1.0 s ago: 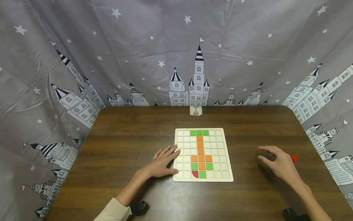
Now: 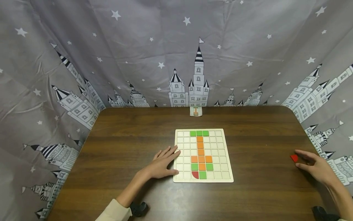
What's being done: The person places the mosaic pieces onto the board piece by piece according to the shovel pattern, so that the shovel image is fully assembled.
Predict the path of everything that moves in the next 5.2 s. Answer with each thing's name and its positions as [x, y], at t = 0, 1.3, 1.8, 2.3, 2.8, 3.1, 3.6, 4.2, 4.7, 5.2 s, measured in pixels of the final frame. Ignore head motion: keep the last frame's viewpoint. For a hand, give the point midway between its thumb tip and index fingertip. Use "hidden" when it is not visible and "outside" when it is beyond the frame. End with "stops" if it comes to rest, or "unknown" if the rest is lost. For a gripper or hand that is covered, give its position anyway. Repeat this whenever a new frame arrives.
red quarter-circle mosaic piece: [295, 158] [264, 157] [233, 163] [214, 171] [210, 174] stops
right hand: [286, 157] [254, 156] [224, 164] [205, 171] [202, 174] stops

